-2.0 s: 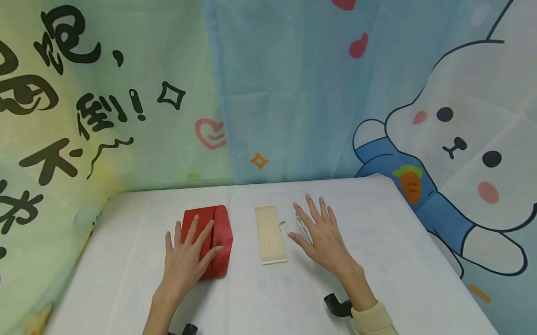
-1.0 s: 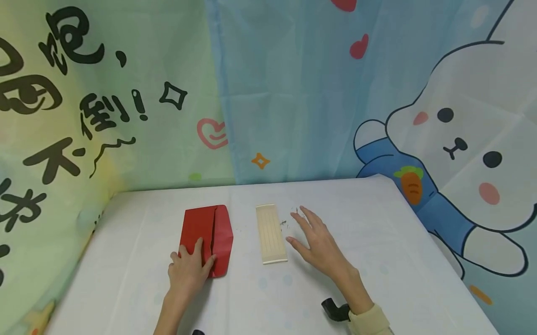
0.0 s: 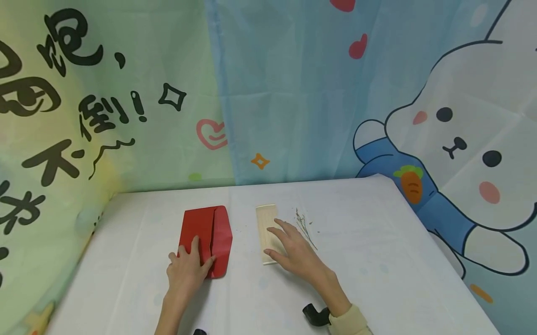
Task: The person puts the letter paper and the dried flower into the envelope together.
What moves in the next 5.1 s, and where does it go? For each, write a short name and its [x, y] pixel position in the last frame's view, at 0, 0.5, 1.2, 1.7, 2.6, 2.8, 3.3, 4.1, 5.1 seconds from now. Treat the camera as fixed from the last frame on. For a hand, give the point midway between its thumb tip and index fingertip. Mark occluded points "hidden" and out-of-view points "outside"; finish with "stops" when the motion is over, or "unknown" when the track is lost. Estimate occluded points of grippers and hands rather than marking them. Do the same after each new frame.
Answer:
left hand: [218, 246] [218, 247] [217, 248] [217, 248] [217, 247] [219, 245] [224, 247] [228, 257] [229, 258]
right hand: [278, 238] [266, 243] [250, 247] [242, 250] [231, 251] [231, 252] [230, 251] [231, 252] [248, 237]

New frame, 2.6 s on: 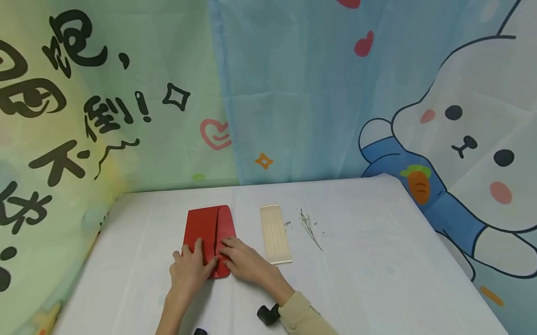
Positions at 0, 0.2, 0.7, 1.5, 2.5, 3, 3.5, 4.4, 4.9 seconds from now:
left hand: [221, 247] [224, 245] [228, 247] [232, 257] stops
right hand: [236, 252] [235, 252] [234, 251] [235, 252] [252, 237] [271, 227] [284, 231] [289, 224] [292, 225]

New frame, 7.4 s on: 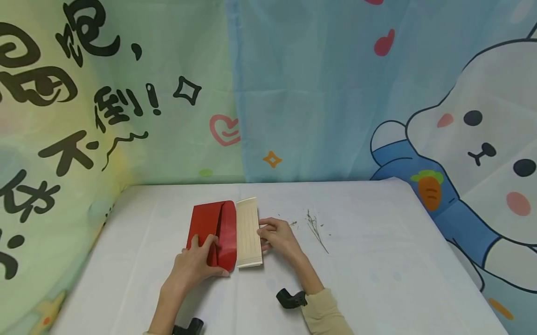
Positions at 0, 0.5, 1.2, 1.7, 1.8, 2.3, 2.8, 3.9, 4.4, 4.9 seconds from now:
folded cream letter paper: [248, 234] [243, 234] [236, 234] [231, 235] [230, 235] [227, 235] [225, 235] [220, 236] [219, 237] hidden
right hand: [269, 224] [265, 225] [257, 226] [252, 226] [251, 226] [247, 228] [243, 228] [234, 233] [232, 237] [231, 238]

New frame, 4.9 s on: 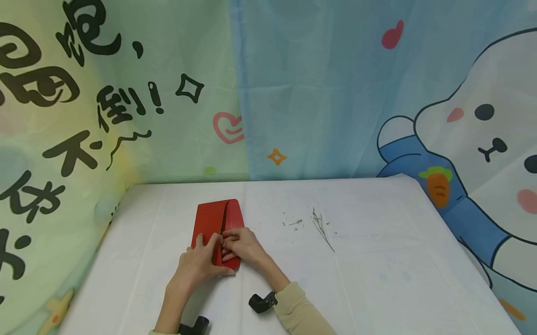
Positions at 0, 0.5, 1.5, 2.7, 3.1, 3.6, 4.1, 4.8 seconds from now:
dried flower sprig: [321, 230] [321, 230] [321, 230] [321, 230] [322, 229] [322, 229] [315, 229] [294, 230]
right hand: [236, 237] [241, 235] [287, 216] [335, 226] [335, 229] [336, 228] [328, 229] [306, 229]

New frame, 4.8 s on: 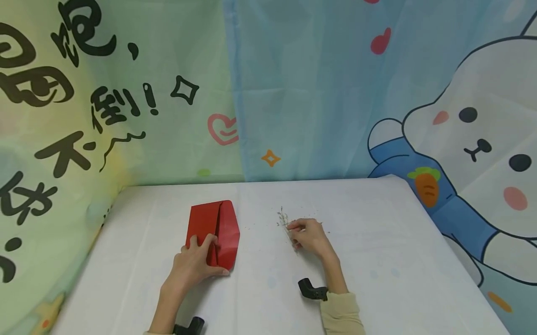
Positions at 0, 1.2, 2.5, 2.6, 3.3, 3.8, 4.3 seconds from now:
dried flower sprig: [288, 229] [256, 233] [223, 232] [222, 232] [215, 236] hidden hidden
right hand: [300, 229] [269, 232] [237, 229] [236, 228] [227, 232] [227, 234] [240, 233]

